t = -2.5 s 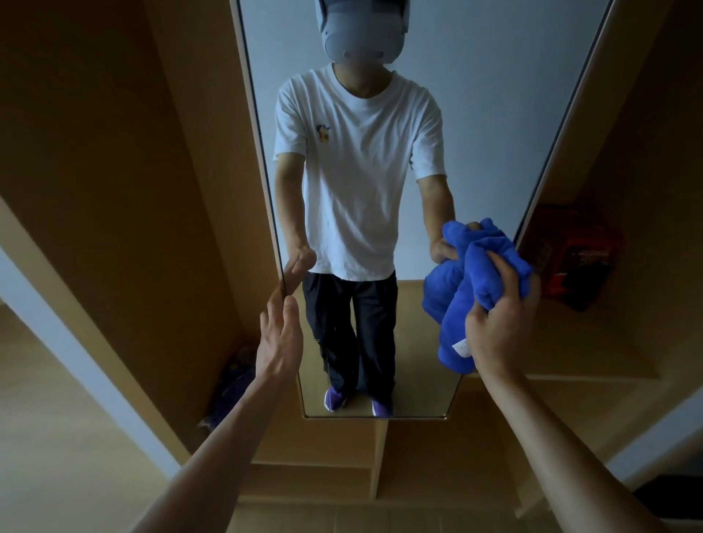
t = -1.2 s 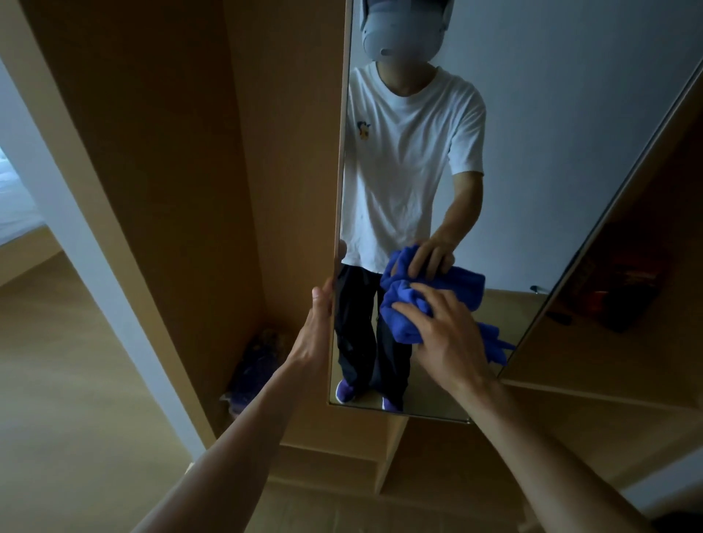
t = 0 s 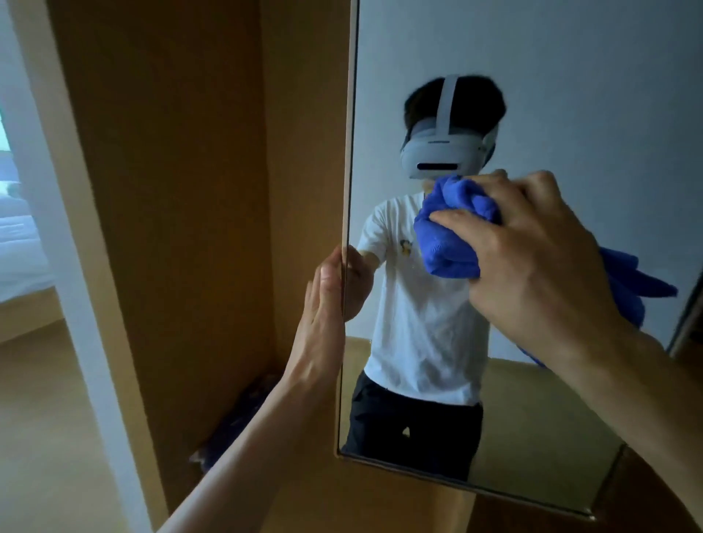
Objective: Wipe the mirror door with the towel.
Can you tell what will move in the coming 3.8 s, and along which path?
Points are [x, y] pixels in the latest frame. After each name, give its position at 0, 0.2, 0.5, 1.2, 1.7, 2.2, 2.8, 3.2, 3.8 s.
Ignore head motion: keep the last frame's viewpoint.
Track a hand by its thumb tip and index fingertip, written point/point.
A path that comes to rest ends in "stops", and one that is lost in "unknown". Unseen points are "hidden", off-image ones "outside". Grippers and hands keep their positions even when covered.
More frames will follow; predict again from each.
blue towel: [489, 236] [492, 245] [495, 252] [449, 266] [414, 276] [424, 276] [446, 355] [472, 344] [502, 368]
left hand: [329, 260]/[355, 249] [333, 272]/[344, 244] [331, 269]/[361, 257] [315, 276]/[363, 261] [304, 287]/[345, 263] [304, 298]/[340, 258] [318, 290]/[366, 298] [325, 310]/[348, 274] [377, 348]/[333, 291]
right hand: [493, 255]/[454, 217] [482, 255]/[461, 241] [483, 267]/[446, 243] [414, 278]/[379, 247] [381, 283]/[351, 261] [395, 285]/[367, 260] [420, 369]/[376, 353] [454, 348]/[408, 322] [497, 383]/[444, 358]

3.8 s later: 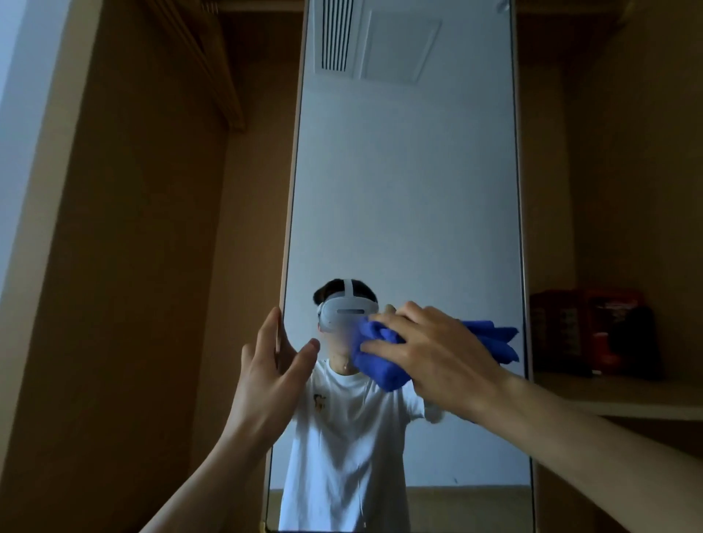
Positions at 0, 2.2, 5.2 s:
blue towel: [415, 352] [538, 347] [332, 390]
left hand: [314, 342]/[277, 302] [353, 376]/[289, 339] [261, 386]/[299, 378]
right hand: [415, 370]/[370, 350] [522, 312]/[502, 291] [312, 404]/[294, 373]

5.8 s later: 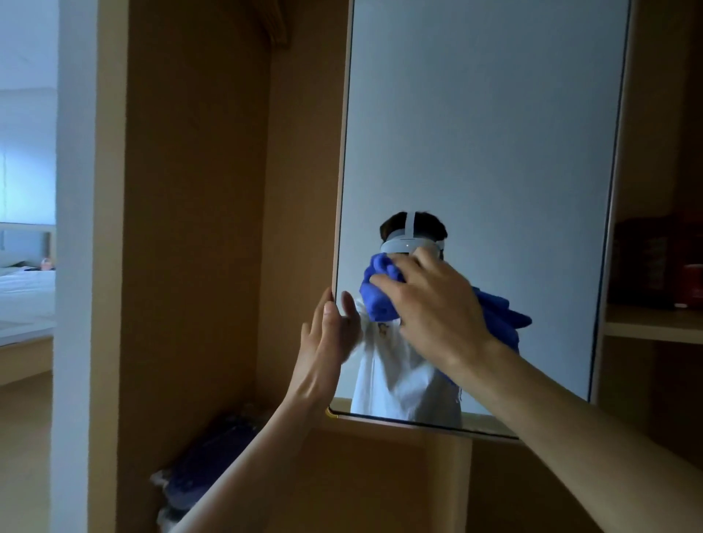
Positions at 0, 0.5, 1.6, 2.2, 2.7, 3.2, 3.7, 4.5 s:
blue towel: [423, 302] [452, 311] [498, 327] [532, 351] [558, 351] [578, 366] [600, 359] [566, 327]
left hand: [330, 300]/[332, 285] [346, 308]/[329, 286] [359, 318]/[327, 293] [361, 318]/[328, 296] [372, 329]/[329, 302] [376, 332]/[330, 305] [374, 333]/[327, 306] [356, 323]/[329, 296]
right hand: [410, 309]/[388, 282] [448, 311]/[418, 288] [490, 336]/[456, 302] [532, 369]/[485, 333] [552, 374]/[509, 331] [573, 383]/[530, 337] [601, 359]/[571, 322] [565, 289]/[581, 254]

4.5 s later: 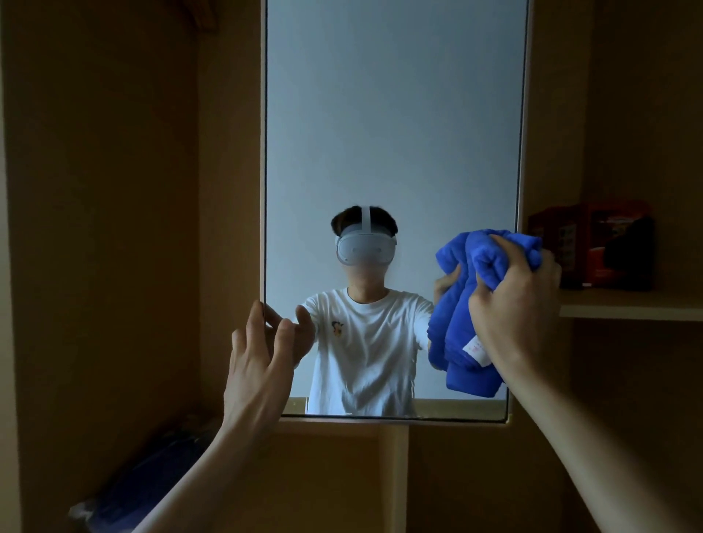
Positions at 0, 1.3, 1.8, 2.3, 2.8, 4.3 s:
blue towel: [485, 310] [329, 384] [318, 371] [318, 381] [361, 390] [444, 371]
left hand: [284, 321]/[260, 294] [221, 338]/[261, 322] [219, 355]/[261, 339] [227, 360]/[263, 344] [261, 365]/[258, 345] [293, 408]/[255, 355]
right hand: [484, 274]/[497, 241] [306, 410]/[284, 375] [306, 387]/[281, 355] [299, 394]/[278, 367] [351, 408]/[320, 376] [443, 382]/[406, 345]

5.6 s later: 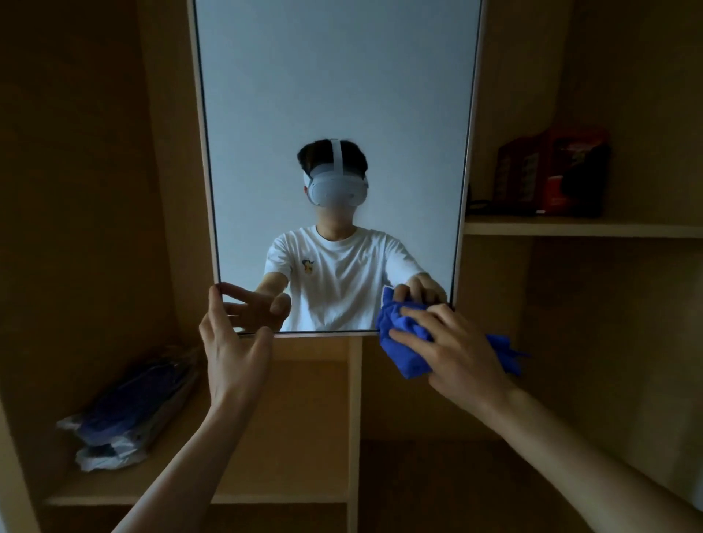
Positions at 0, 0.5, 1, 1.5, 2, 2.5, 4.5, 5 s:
blue towel: [431, 343] [450, 309] [452, 318] [438, 312] [323, 314] [251, 333] [312, 392] [248, 401]
left hand: [263, 325]/[213, 284] [263, 324]/[214, 283] [257, 323]/[212, 282] [248, 322]/[214, 283] [208, 302]/[220, 284] [176, 297]/[229, 286] [194, 315]/[216, 296] [176, 308]/[220, 301]
right hand: [431, 362]/[396, 330] [448, 320]/[427, 278] [454, 309]/[454, 271] [431, 299]/[442, 259] [318, 306]/[317, 259] [235, 323]/[227, 280] [293, 377]/[290, 346] [215, 369]/[206, 336]

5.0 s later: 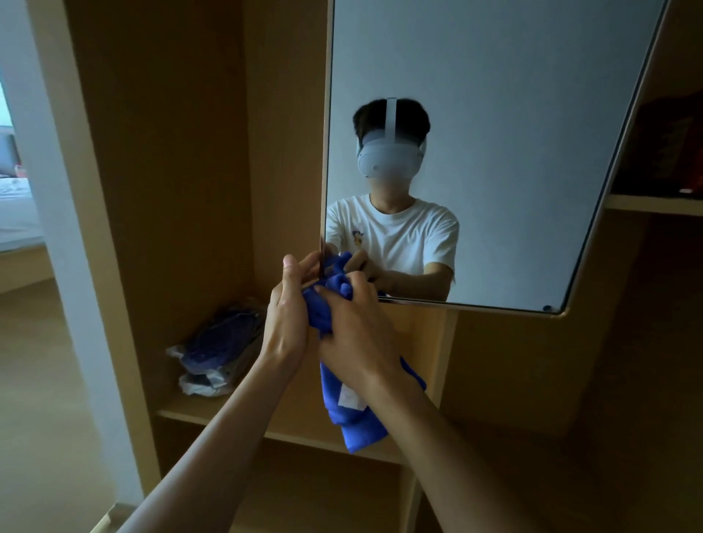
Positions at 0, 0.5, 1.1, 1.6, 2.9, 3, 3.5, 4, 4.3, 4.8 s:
blue towel: [349, 357] [382, 377] [393, 111] outside outside outside outside outside outside outside
left hand: [290, 259]/[326, 257] [307, 256]/[325, 246] [316, 22]/[327, 39] outside outside outside outside outside outside outside
right hand: [320, 323]/[312, 290] [365, 344]/[360, 303] [376, 122]/[366, 45] outside outside outside outside outside outside outside

